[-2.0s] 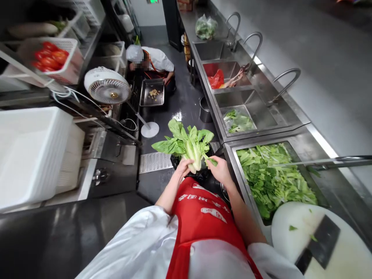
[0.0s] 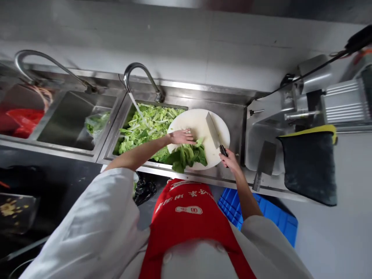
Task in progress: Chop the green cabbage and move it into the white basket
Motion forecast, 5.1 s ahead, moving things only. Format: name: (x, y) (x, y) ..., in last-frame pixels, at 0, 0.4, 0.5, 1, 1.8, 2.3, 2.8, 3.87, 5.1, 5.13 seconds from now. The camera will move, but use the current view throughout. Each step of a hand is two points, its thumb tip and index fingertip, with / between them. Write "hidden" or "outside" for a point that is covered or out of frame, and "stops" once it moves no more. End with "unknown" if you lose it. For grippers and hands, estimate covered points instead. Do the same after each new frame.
bunch of leafy green cabbage: (187, 155) (190, 147) (195, 146) (187, 146) (183, 140) (188, 137) (184, 135) (188, 137) (184, 144) (184, 145)
steel cleaver with black handle: (215, 134) (217, 134) (217, 132) (217, 132) (217, 133) (217, 132) (218, 133) (208, 141) (202, 130) (200, 130)
left hand: (187, 141)/(197, 141) (186, 131)/(176, 127) (195, 135)/(181, 129) (187, 135)/(186, 122) (187, 130)/(185, 116) (197, 136)/(189, 119) (191, 128)/(186, 125) (205, 140)/(196, 129) (179, 136)/(178, 133) (178, 136)/(177, 133)
right hand: (220, 156)/(221, 153) (223, 148)/(223, 150) (223, 147)/(224, 148) (224, 148)/(224, 149) (224, 147)/(225, 148) (225, 147)/(225, 148) (225, 148)/(225, 148) (216, 157)/(217, 158) (209, 147)/(212, 149) (208, 148)/(211, 150)

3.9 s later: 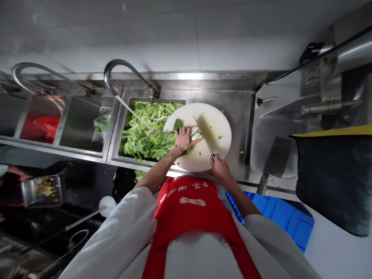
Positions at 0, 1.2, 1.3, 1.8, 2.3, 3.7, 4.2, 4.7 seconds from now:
bunch of leafy green cabbage: (181, 137) (178, 145) (178, 146) (185, 144) (181, 140) hidden hidden hidden
steel cleaver with black handle: (205, 139) (194, 129) (192, 129) (183, 146) (174, 145) hidden (223, 142) (194, 147)
left hand: (200, 140)/(190, 127) (171, 137)/(172, 133) (170, 138)/(171, 133) (185, 160)/(175, 145) (152, 150)/(143, 142) (186, 158)/(188, 159) (188, 120)/(186, 112) (196, 148)/(194, 140)
right hand: (212, 159)/(214, 160) (202, 150)/(207, 151) (201, 152)/(205, 153) (191, 162)/(194, 165) (190, 160)/(193, 159) unknown

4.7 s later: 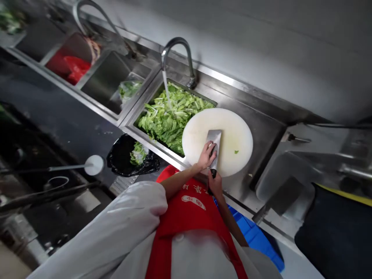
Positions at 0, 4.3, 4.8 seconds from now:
left hand: (216, 152)/(217, 144) (104, 108)/(105, 108) (103, 107)/(106, 108)

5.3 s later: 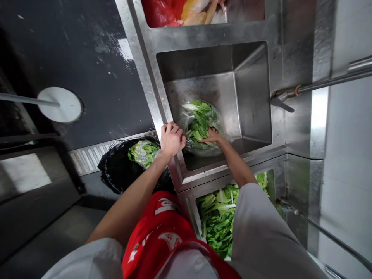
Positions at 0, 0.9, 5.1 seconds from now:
bunch of leafy green cabbage: (202, 124) (198, 128) outside

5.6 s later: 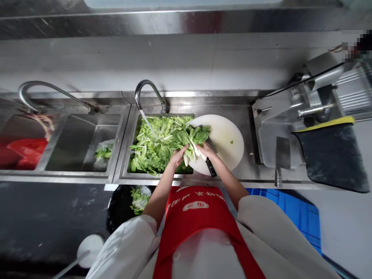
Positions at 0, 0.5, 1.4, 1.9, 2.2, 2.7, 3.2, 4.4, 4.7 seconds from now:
steel cleaver with black handle: (209, 153) (209, 153) (198, 145) (227, 141) (242, 142) (246, 141) (241, 143) (241, 143) (244, 144)
bunch of leafy green cabbage: (191, 141) (183, 143) (187, 143) (194, 141) (208, 143) (209, 146) (205, 144) (206, 140) (206, 143)
left hand: (189, 145)/(189, 147) (184, 146)/(187, 150) (182, 155)/(197, 145) (200, 151)/(200, 135) (223, 148)/(216, 129) (214, 134)/(211, 128) (210, 149)/(213, 129) (220, 147)/(223, 139) (209, 147)/(214, 130)
right hand: (194, 145)/(196, 143) (185, 156)/(191, 143) (204, 164)/(209, 154) (233, 158)/(232, 152) (236, 160)/(235, 158) (235, 160)/(234, 158) (231, 162)/(230, 160) stops

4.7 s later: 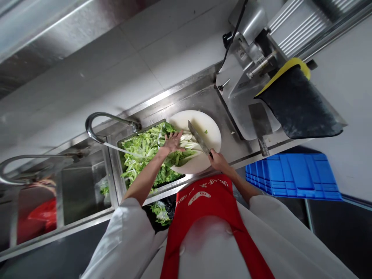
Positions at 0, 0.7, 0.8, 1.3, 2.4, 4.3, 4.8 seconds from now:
steel cleaver with black handle: (200, 139) (206, 137) (202, 140) (204, 140) (206, 138) (185, 134) (187, 133)
bunch of leafy green cabbage: (179, 146) (177, 138) (177, 142) (179, 146) (182, 152) (178, 152) (182, 155)
left hand: (184, 149)/(182, 130) (194, 146)/(186, 134) (198, 146)/(188, 133) (189, 147)/(178, 140) (176, 131)/(176, 130) (192, 152)/(180, 138) (166, 143)/(169, 144)
right hand: (209, 156)/(209, 155) (212, 155)/(212, 154) (211, 158)/(211, 157) (214, 159)/(213, 157) (216, 156)/(216, 154) (196, 144)/(198, 144) (199, 143)/(202, 142)

